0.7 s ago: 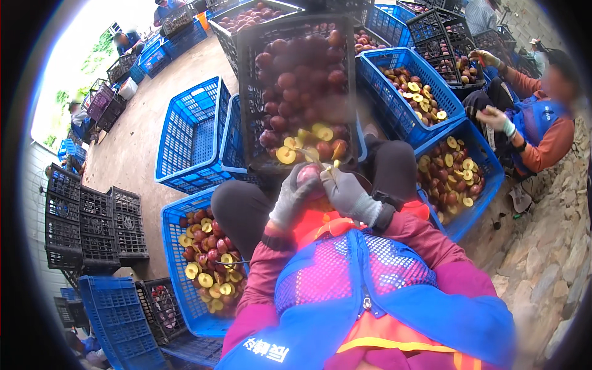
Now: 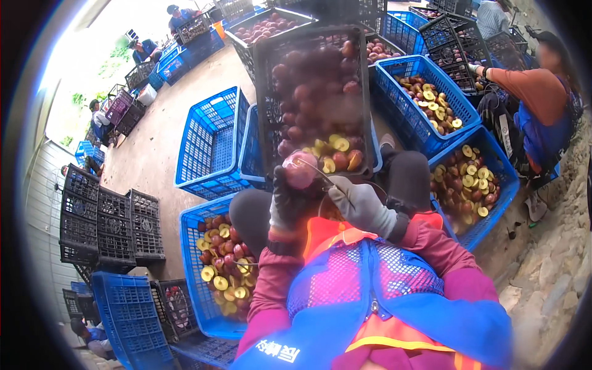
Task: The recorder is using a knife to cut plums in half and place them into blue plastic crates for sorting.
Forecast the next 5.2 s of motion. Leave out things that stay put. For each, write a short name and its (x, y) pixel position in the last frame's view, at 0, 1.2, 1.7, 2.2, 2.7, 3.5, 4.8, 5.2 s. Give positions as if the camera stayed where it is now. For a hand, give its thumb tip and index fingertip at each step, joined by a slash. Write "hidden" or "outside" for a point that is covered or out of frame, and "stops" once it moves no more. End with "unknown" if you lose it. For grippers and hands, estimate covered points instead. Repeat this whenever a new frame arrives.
small red-handled knife: (323, 176) (337, 197) (356, 167) (360, 165) (363, 172) (361, 138) (332, 139) (331, 150)
red-purple plum: (300, 170) (317, 182) (339, 181) (343, 196) (294, 185) hidden hidden hidden
yellow-fleshed plum half: hidden hidden hidden hidden (350, 146) (349, 130) hidden hidden
left hand: (274, 169)/(306, 159) (314, 182)/(320, 178) (325, 172)/(333, 167) (356, 203)/(350, 185) (284, 175)/(299, 173) (291, 145)/(288, 133) (302, 156)/(330, 151) (321, 161)/(329, 156)
right hand: (333, 191)/(330, 180) (342, 204)/(342, 182) (344, 171)/(342, 164) (343, 170)/(339, 165) (355, 133)/(343, 135) (349, 147)/(352, 146) (339, 151)/(335, 143) (338, 160)/(338, 157)

